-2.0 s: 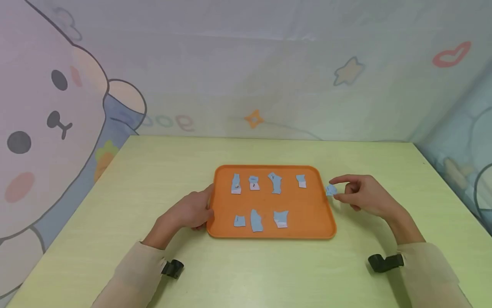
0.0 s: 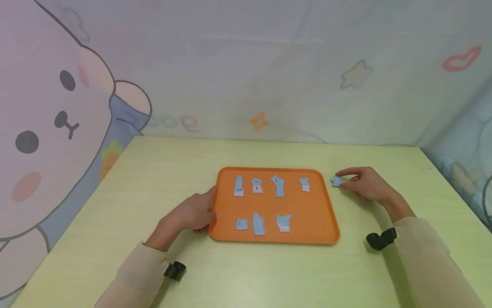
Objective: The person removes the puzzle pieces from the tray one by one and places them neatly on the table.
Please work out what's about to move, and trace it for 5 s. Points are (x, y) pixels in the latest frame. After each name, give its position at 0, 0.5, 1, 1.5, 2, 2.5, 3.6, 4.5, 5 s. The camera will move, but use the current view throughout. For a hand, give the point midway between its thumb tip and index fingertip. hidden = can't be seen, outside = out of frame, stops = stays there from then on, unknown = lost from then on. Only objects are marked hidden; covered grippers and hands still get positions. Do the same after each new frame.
right hand: (331, 180) (330, 180) (330, 180) (330, 174) (319, 179) (308, 185) (288, 206) (283, 218) (283, 220)

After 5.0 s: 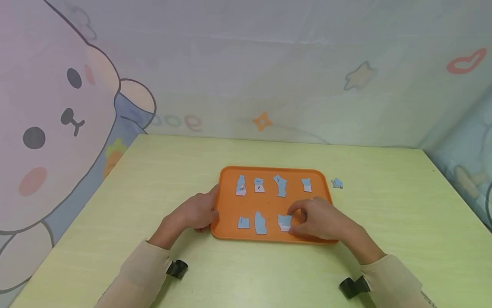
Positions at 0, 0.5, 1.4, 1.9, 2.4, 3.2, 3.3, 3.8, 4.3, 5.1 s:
wide light blue puzzle piece with white edge: (285, 222) (284, 223) (287, 216) (292, 211) (296, 209) (310, 200) (311, 200) (317, 198) (321, 197) (328, 193)
right hand: (284, 220) (284, 219) (288, 213) (293, 209) (297, 207) (308, 200) (310, 199) (315, 196) (319, 196) (325, 193)

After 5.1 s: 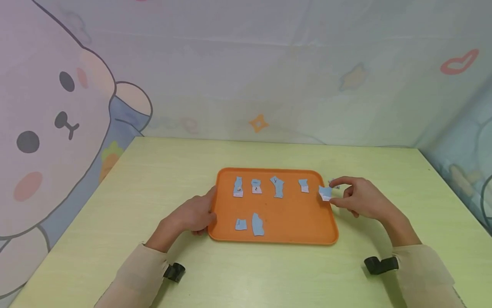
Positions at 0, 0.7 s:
wide light blue puzzle piece with white edge: (325, 193) (336, 190)
right hand: (322, 193) (332, 190)

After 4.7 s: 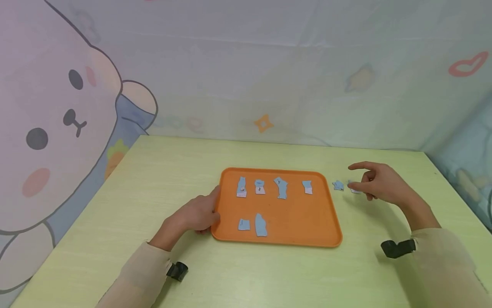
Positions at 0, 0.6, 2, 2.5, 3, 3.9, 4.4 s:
right hand: (340, 177) (329, 182) (293, 198) (282, 205) (275, 211) (262, 220) (259, 221)

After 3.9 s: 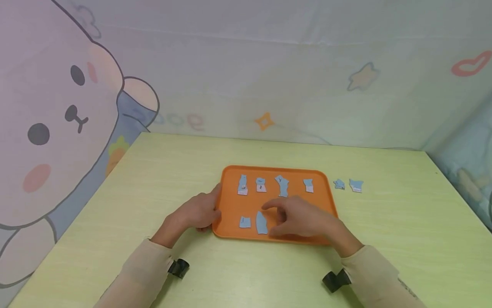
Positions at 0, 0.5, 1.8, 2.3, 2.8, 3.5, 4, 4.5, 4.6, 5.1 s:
long pointed light blue puzzle piece: (261, 223) (261, 223) (261, 224) (265, 221) (272, 215) (290, 209) (304, 204) (314, 201) (315, 201) (325, 198)
right hand: (263, 218) (260, 219) (259, 220) (261, 218) (269, 212) (286, 205) (299, 202) (309, 199) (311, 198) (321, 197)

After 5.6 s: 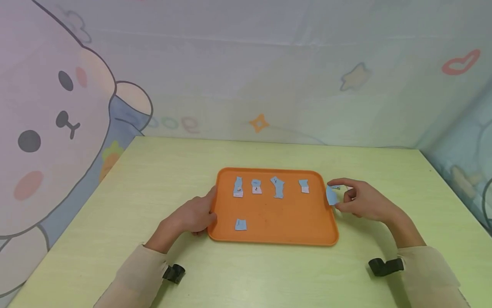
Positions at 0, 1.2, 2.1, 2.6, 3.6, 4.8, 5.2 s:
long pointed light blue puzzle piece: (331, 196) (353, 192) (366, 189) stops
right hand: (325, 195) (345, 190) (357, 187) (360, 186) (361, 186) (355, 187) (352, 182)

